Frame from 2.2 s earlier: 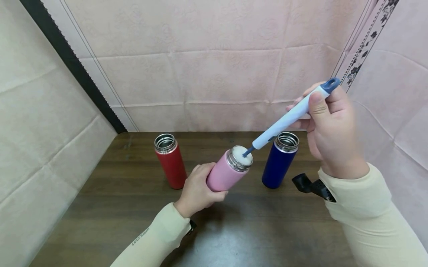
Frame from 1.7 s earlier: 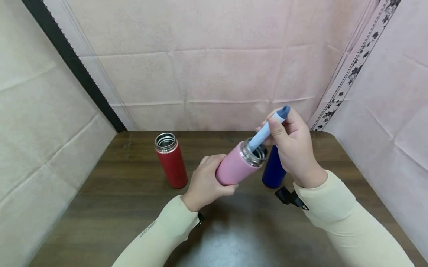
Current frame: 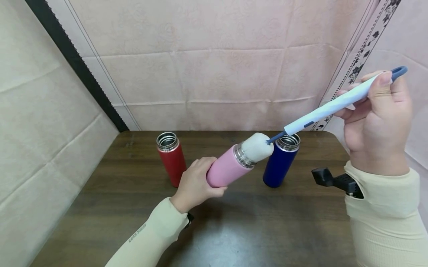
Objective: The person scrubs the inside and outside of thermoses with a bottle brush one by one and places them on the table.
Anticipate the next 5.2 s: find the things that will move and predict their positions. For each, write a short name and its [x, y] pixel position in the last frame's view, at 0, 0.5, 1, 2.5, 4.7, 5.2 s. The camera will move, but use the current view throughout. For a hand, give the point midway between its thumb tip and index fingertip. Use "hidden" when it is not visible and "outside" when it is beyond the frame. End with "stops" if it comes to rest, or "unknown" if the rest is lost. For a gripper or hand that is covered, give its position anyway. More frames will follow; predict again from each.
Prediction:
pink thermos: [229, 168] [220, 169] [218, 170] [206, 161] [209, 154] [206, 145]
blue-handled sponge bottle brush: [306, 122] hidden hidden [293, 126] hidden [273, 152]
left hand: [222, 175] [212, 178] [209, 177] [206, 165] [208, 151] [202, 141]

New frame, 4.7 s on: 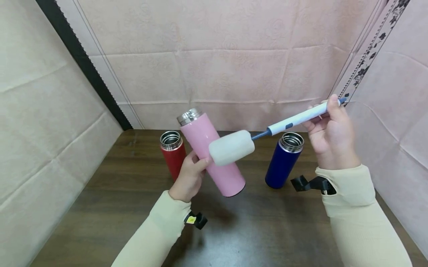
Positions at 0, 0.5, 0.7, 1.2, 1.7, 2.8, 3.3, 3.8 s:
pink thermos: [212, 154] [210, 144] [216, 149] [230, 165] [218, 155] [227, 165] [230, 170] [213, 152]
blue-handled sponge bottle brush: hidden [277, 153] [277, 142] [283, 109] [277, 142] [285, 120] [284, 116] [278, 155]
left hand: [211, 151] [205, 140] [211, 146] [224, 155] [214, 148] [219, 155] [225, 160] [209, 144]

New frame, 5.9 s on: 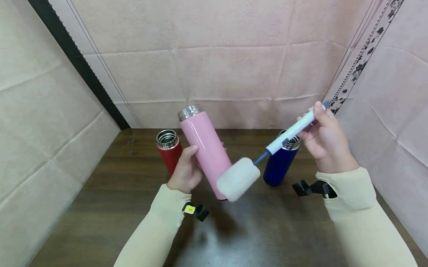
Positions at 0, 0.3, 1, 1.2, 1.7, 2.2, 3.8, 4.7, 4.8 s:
pink thermos: [207, 153] [214, 159] [221, 165] [217, 161] [209, 151] [221, 162] [210, 154] [226, 167] [223, 164]
blue-handled sponge bottle brush: [276, 145] [274, 134] [270, 114] [269, 127] [276, 157] [286, 116] hidden [276, 122] [273, 127]
left hand: [202, 141] [206, 147] [213, 151] [210, 147] [201, 138] [211, 147] [201, 139] [216, 150] [212, 148]

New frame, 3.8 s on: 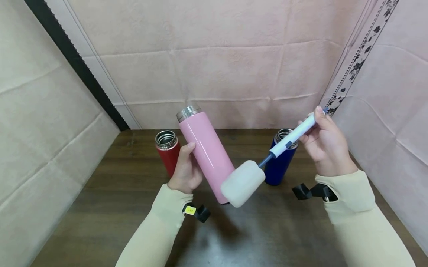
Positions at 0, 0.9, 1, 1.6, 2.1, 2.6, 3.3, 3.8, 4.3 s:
pink thermos: [208, 154] [225, 167] [221, 163] [206, 153] [217, 166] [222, 168] [204, 153] [213, 163] [224, 175]
blue-handled sponge bottle brush: hidden [274, 122] [271, 126] [272, 151] [272, 122] [269, 118] [274, 158] [275, 131] hidden
left hand: [199, 139] [215, 150] [211, 147] [198, 140] [209, 151] [213, 151] [195, 138] [206, 147] [213, 155]

